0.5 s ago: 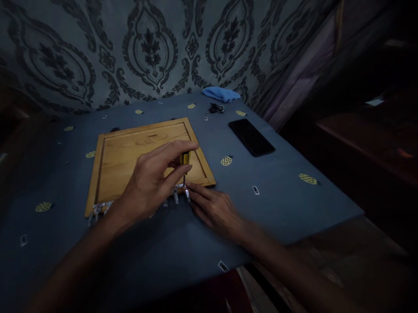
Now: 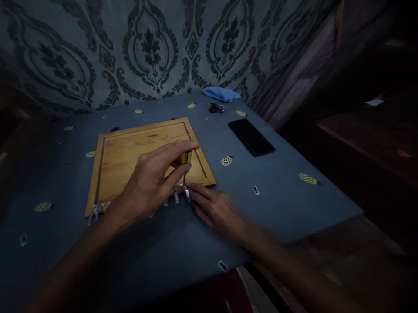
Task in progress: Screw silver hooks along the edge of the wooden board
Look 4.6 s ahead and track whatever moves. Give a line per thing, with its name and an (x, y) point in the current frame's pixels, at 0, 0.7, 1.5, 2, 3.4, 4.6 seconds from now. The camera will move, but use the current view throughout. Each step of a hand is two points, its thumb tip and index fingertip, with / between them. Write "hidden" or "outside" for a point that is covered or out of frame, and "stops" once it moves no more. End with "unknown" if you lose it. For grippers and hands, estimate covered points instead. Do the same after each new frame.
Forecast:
left hand: (190, 165)/(203, 146) (190, 164)/(197, 147) (190, 165)/(197, 147) (191, 165)/(199, 149) (190, 164)/(196, 147) (201, 159)/(203, 156)

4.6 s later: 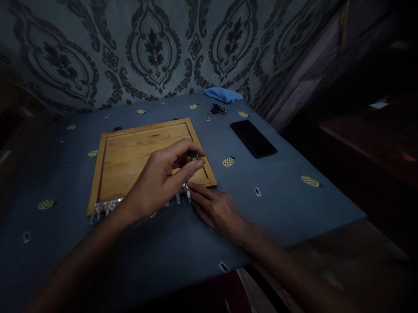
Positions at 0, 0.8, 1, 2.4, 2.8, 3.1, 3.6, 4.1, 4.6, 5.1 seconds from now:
yellow and black screwdriver: (191, 163) (188, 163) (187, 163) (189, 163) (191, 163) (176, 154) (168, 167) (173, 171) stops
left hand: (204, 161)/(206, 158) (200, 155)/(202, 156) (200, 155)/(202, 155) (197, 163)/(207, 144) (195, 162)/(208, 144) (184, 153)/(194, 133) (173, 168)/(185, 151) (177, 171)/(191, 156) stops
right hand: (193, 201)/(181, 189) (191, 203)/(184, 202) stops

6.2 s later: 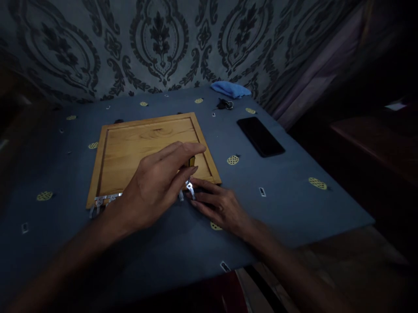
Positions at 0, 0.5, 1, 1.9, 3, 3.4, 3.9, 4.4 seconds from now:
left hand: (193, 166)/(210, 150) (201, 166)/(210, 150) (198, 163)/(216, 149) (197, 162)/(218, 153) (192, 163)/(211, 152) (195, 165)/(215, 154) (197, 163)/(217, 155) (192, 165)/(211, 153)

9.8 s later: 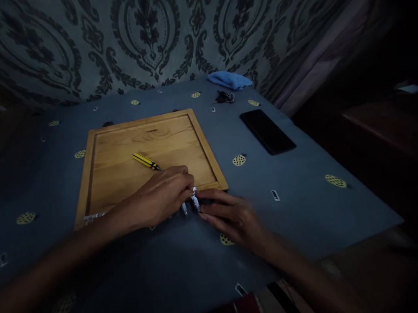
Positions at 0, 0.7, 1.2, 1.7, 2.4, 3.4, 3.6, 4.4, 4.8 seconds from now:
yellow and black screwdriver: (153, 166) (153, 166) (153, 166) (155, 167) (153, 166) (168, 179) (170, 179) (170, 177) (175, 180)
left hand: (192, 189)/(188, 198) (192, 189)/(189, 197) (190, 187)/(189, 194) (146, 163)/(156, 162) (147, 169)/(145, 169) (187, 179)/(181, 177) (188, 179)/(182, 177) (187, 178)/(181, 177) (190, 181)/(186, 179)

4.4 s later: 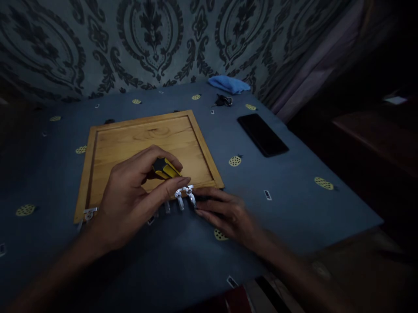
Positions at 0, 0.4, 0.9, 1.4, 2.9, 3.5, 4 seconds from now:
yellow and black screwdriver: (170, 172) (175, 175) (175, 175) (179, 169) (197, 175) (201, 174) (202, 173)
left hand: (186, 173)/(181, 172) (188, 177)/(185, 174) (188, 177)/(185, 173) (186, 176)/(189, 152) (203, 177)/(213, 160) (203, 175)/(223, 161) (202, 176)/(223, 158)
right hand: (197, 211)/(191, 209) (197, 210)/(190, 209) (198, 214)/(191, 200) (196, 214)/(189, 202) (196, 209)/(186, 198) stops

